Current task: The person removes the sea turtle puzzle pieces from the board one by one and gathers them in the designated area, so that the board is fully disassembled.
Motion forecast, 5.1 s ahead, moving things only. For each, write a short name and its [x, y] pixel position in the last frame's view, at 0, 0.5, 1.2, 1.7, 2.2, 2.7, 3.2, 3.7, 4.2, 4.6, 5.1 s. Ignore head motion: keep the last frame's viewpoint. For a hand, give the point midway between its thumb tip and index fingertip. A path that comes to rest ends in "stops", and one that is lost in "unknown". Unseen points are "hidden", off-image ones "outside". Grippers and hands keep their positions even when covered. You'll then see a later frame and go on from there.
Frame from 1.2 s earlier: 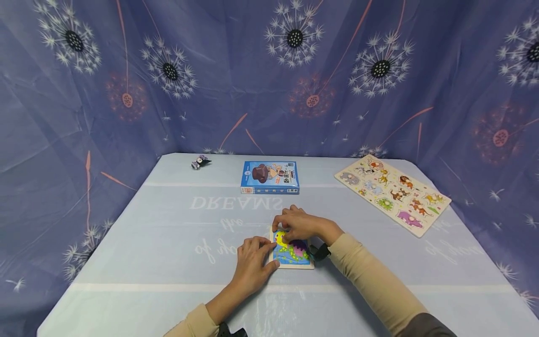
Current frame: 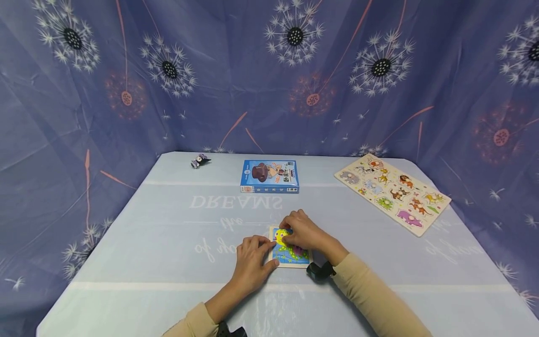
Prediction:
blue jigsaw piece with yellow turtle face: [280, 235] [280, 235] [280, 234] [279, 233] [279, 231] [299, 228] [318, 228] [322, 227] stops
right hand: [282, 237] [281, 238] [280, 236] [278, 236] [280, 233] [302, 230] [323, 230] stops

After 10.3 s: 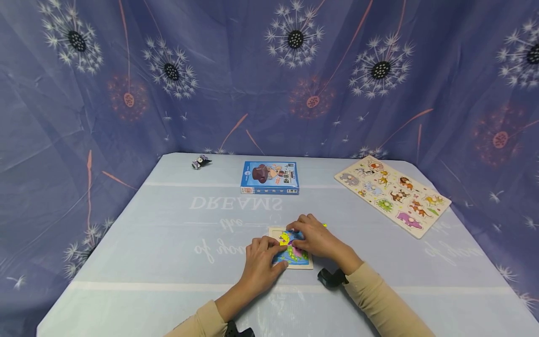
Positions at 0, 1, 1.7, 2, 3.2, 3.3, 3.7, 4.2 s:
blue jigsaw piece with yellow cheek and purple tab: [289, 237] [292, 235] [332, 227] [338, 228] stops
left hand: [287, 257] [287, 257] [287, 257] [287, 257] [288, 257] [288, 257] [298, 259] [300, 260]
right hand: [290, 240] [295, 238] [336, 230] [343, 231] [343, 232] [343, 232] [344, 231] [338, 230]

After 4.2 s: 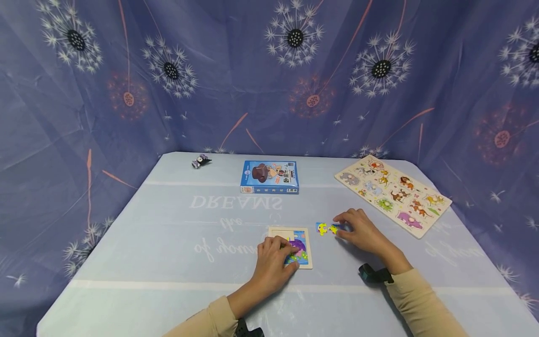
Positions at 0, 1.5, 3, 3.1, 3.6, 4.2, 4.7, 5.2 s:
blue corner jigsaw piece with purple shell edge: [300, 236] [299, 236] [300, 239] [300, 239] [300, 238] [329, 232] [352, 230] [353, 230]
right hand: [338, 230] [302, 237] [304, 242] [303, 243] [304, 243] [333, 235] [359, 234] [360, 233]

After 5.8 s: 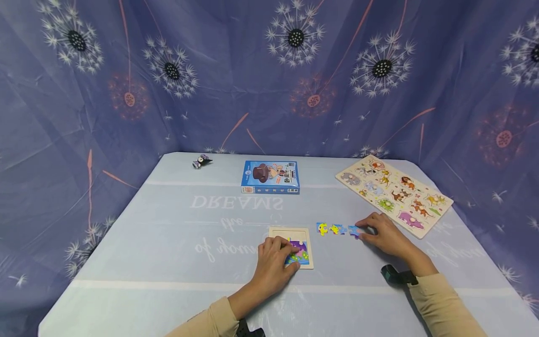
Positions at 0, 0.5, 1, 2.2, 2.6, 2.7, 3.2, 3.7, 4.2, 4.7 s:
left hand: [300, 260] [294, 255] [271, 249] stops
right hand: [361, 234] [361, 233] [352, 230] [284, 248] stops

